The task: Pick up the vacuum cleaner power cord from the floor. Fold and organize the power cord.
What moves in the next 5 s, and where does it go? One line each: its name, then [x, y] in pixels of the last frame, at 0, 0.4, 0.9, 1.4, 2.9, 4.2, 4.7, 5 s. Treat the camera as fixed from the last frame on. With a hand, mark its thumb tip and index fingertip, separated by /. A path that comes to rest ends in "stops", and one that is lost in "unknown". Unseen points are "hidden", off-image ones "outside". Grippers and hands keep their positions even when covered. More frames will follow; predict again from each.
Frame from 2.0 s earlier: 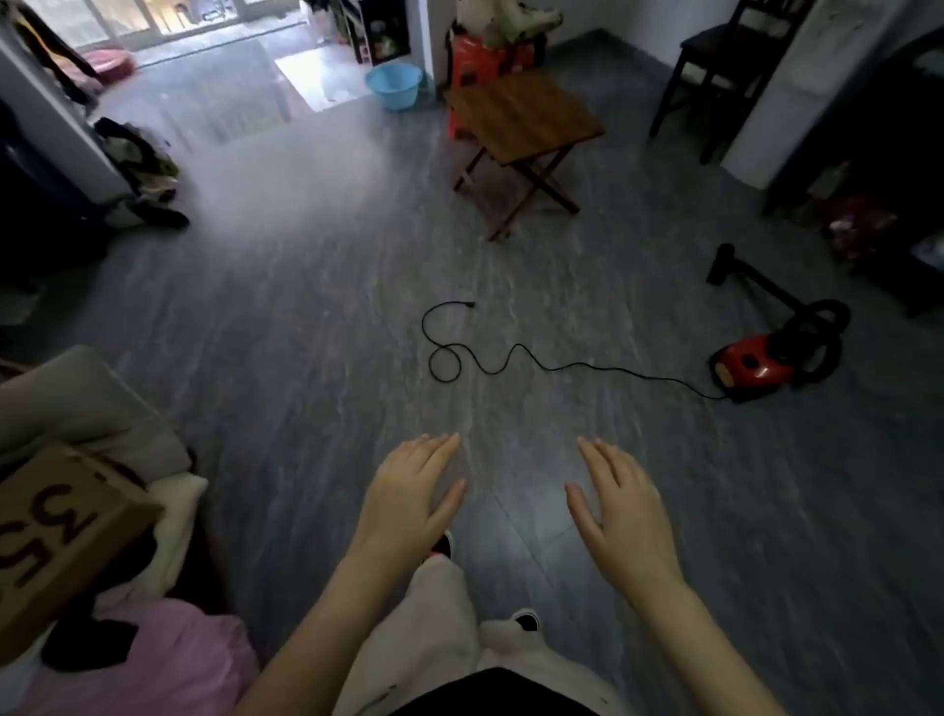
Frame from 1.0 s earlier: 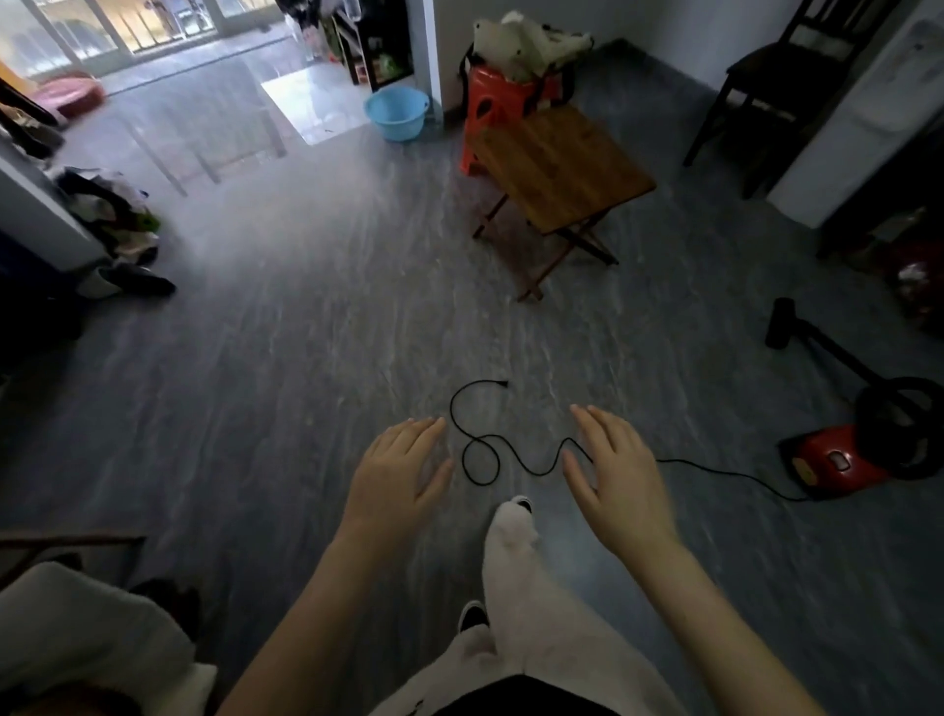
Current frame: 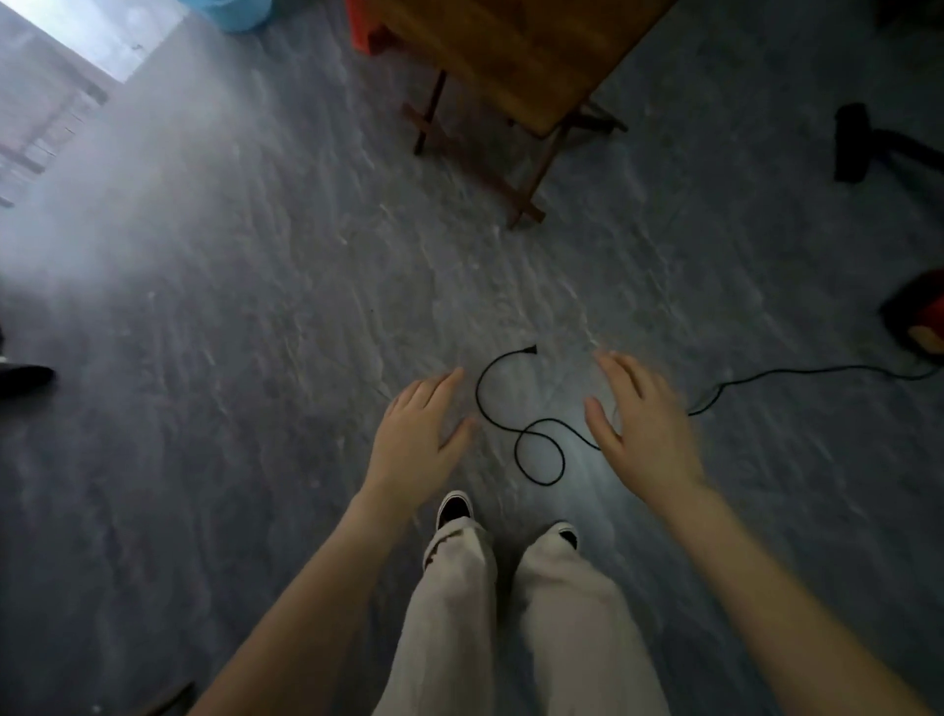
black vacuum power cord: [561, 424] [561, 424] [561, 424] [526, 440] [752, 554] outside outside outside
left hand: [472, 412]/[459, 370] [495, 385]/[489, 359] [492, 382]/[488, 361] [489, 375]/[492, 377] unknown
right hand: [591, 398]/[601, 357] [532, 394]/[536, 372] [510, 372]/[507, 351] [519, 373]/[520, 371] unknown

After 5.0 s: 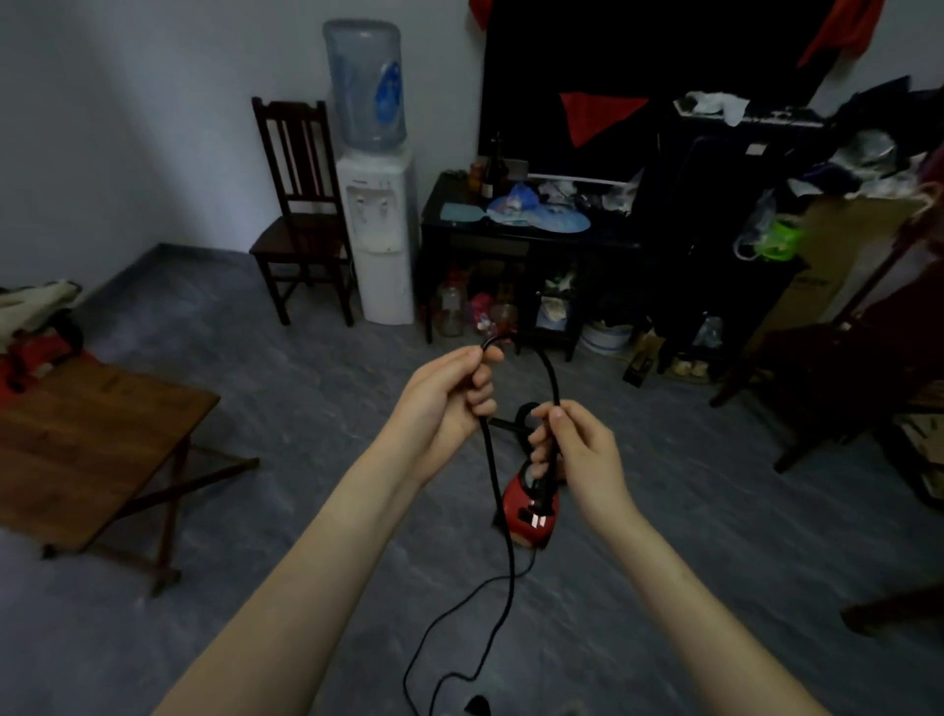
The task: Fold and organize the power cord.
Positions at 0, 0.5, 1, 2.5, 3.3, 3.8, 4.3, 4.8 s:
black vacuum power cord: [501, 502] [513, 437] [539, 423] [526, 416] [498, 396] [519, 412] [544, 447] [522, 421]
left hand: [480, 353]/[502, 359] [450, 304]/[473, 293] [465, 308]/[493, 303] [504, 404]/[507, 391] [491, 408]/[470, 375] [501, 411]/[498, 402] [500, 395]/[517, 431] [468, 363]/[477, 376]
right hand: [553, 410]/[531, 419] [511, 402]/[494, 412] [517, 391]/[504, 409] [530, 439]/[526, 447] [538, 415]/[531, 401] [540, 393]/[537, 403] [531, 386]/[540, 416] [533, 431]/[524, 465]

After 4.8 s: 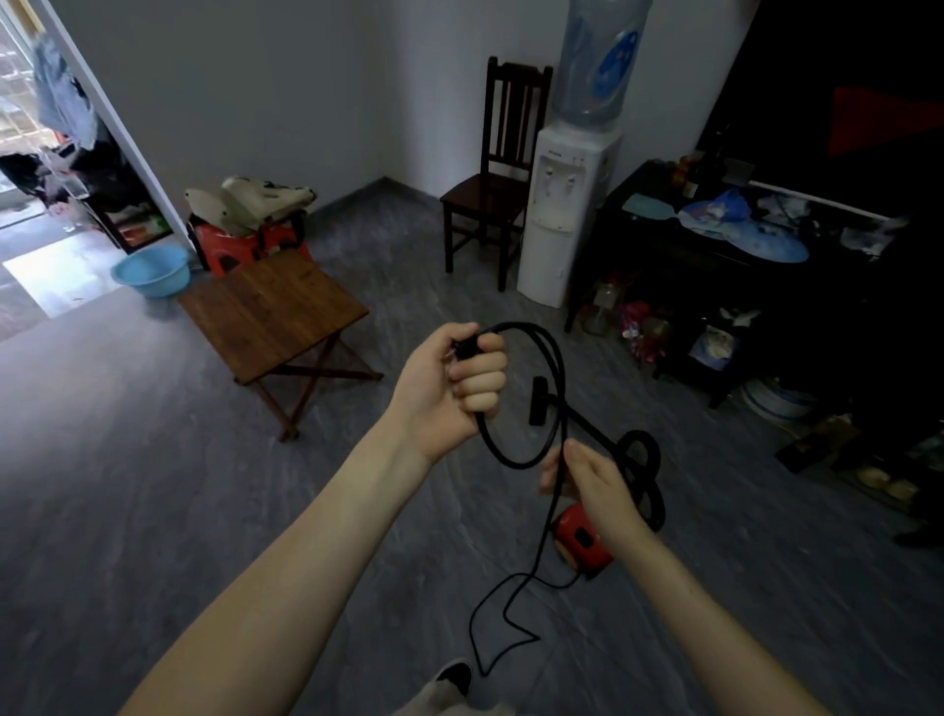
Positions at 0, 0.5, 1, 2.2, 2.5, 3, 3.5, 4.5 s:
black vacuum power cord: [543, 421] [500, 385] [476, 395] [487, 398] [512, 416] [474, 393] [492, 418] [480, 387]
left hand: [495, 336]/[496, 352] [470, 328]/[493, 324] [475, 310]/[477, 309] [504, 330]/[511, 335] [537, 372]/[549, 385] [485, 359]/[485, 369] [511, 380]/[540, 392] [443, 347]/[459, 350]
right hand: [563, 440]/[541, 469] [567, 439]/[557, 454] [529, 465]/[512, 439] [541, 418]/[549, 414] [551, 399]/[559, 385] [612, 406]/[592, 428] [571, 381]/[567, 389] [562, 471]/[559, 505]

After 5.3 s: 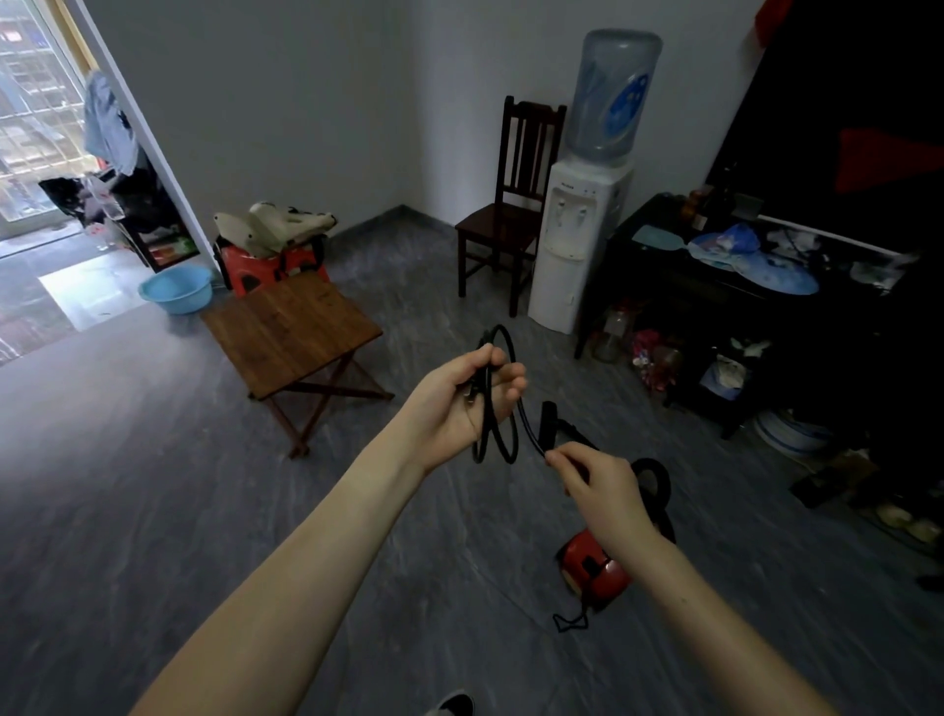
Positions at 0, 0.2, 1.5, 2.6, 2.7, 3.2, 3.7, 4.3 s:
black vacuum power cord: [496, 402] [499, 401] [511, 433] [511, 472] [498, 469] [482, 503] [504, 550] [495, 534]
left hand: [493, 351]/[502, 364] [506, 352]/[514, 370] [536, 377]/[539, 387] [528, 435]/[522, 439] [514, 438]/[518, 446] [504, 479]/[518, 497] [514, 533]/[521, 543] [490, 522]/[498, 524]
right hand: [550, 455]/[545, 468] [549, 457]/[539, 459] [539, 452]/[555, 435] [581, 489]/[577, 510] [591, 481]/[590, 504] [520, 483]/[522, 486] [523, 528]/[527, 531] [538, 558]/[532, 566]

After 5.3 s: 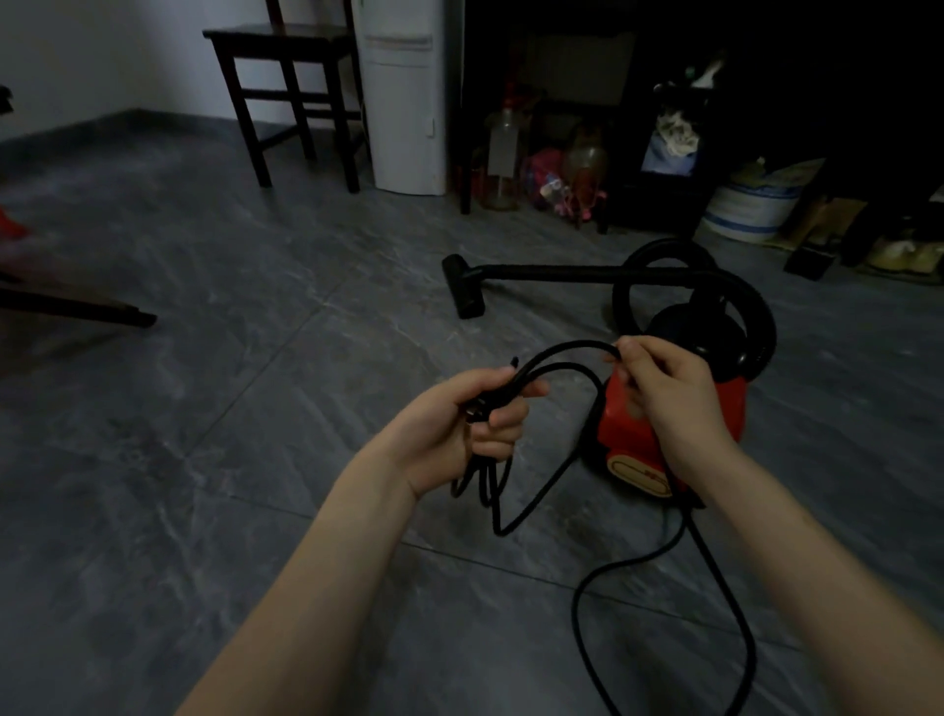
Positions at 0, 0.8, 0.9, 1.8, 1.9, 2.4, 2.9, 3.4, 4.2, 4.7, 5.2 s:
black vacuum power cord: [524, 435] [411, 381] [416, 388] [443, 411] [442, 413] [464, 429] [548, 492] [486, 419] [516, 477] [514, 465] [503, 430]
left hand: [518, 386]/[550, 398] [359, 319]/[369, 318] [376, 324]/[389, 318] [409, 339]/[427, 338] [400, 335]/[416, 331] [444, 350]/[472, 346] [574, 427]/[600, 449] [469, 360]/[478, 368] [527, 406]/[560, 424] [506, 394]/[523, 406] [467, 370]/[483, 375]
right hand: [624, 335]/[602, 353] [574, 457]/[567, 478] [572, 442]/[560, 465] [577, 420]/[560, 418] [567, 432]/[546, 424] [556, 444]/[519, 433] [592, 386]/[571, 384] [589, 393]/[581, 438] [580, 400]/[578, 404] [576, 407]/[588, 410] [603, 421]/[589, 445]

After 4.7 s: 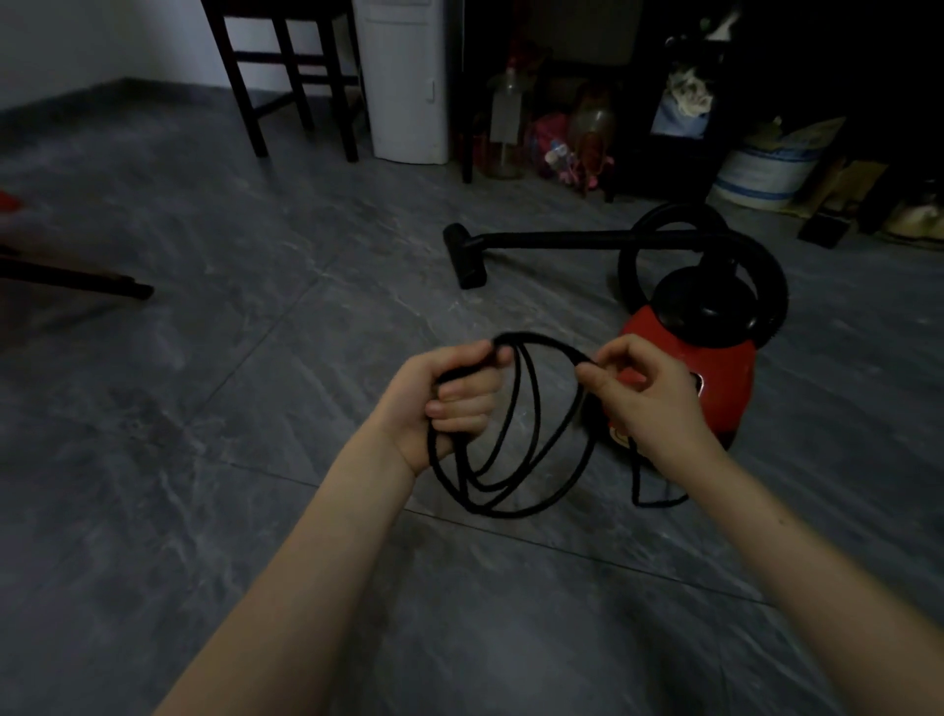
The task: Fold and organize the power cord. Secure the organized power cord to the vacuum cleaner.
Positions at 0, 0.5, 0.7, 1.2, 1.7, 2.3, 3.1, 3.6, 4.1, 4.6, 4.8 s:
black vacuum power cord: [512, 425] [501, 391] [512, 398] [543, 407] [559, 408] [587, 418] [661, 461] [658, 448] [646, 454] [641, 469] [644, 482]
left hand: [503, 349]/[520, 361] [463, 327]/[480, 331] [487, 335]/[501, 344] [520, 352]/[531, 355] [538, 359]/[549, 364] [560, 382]/[564, 388] [608, 435]/[617, 428] [604, 430]/[601, 425] [592, 428]/[588, 426] [589, 438]/[596, 442] [591, 453]/[595, 458]
right hand: [577, 366]/[590, 370] [606, 383]/[591, 408] [600, 395]/[584, 417] [597, 432]/[583, 415] [593, 440]/[592, 412] [630, 446]/[610, 425] [710, 476]/[704, 460] [711, 449]/[698, 438] [694, 467]/[687, 457] [688, 478]/[679, 481] [697, 488]/[686, 493]

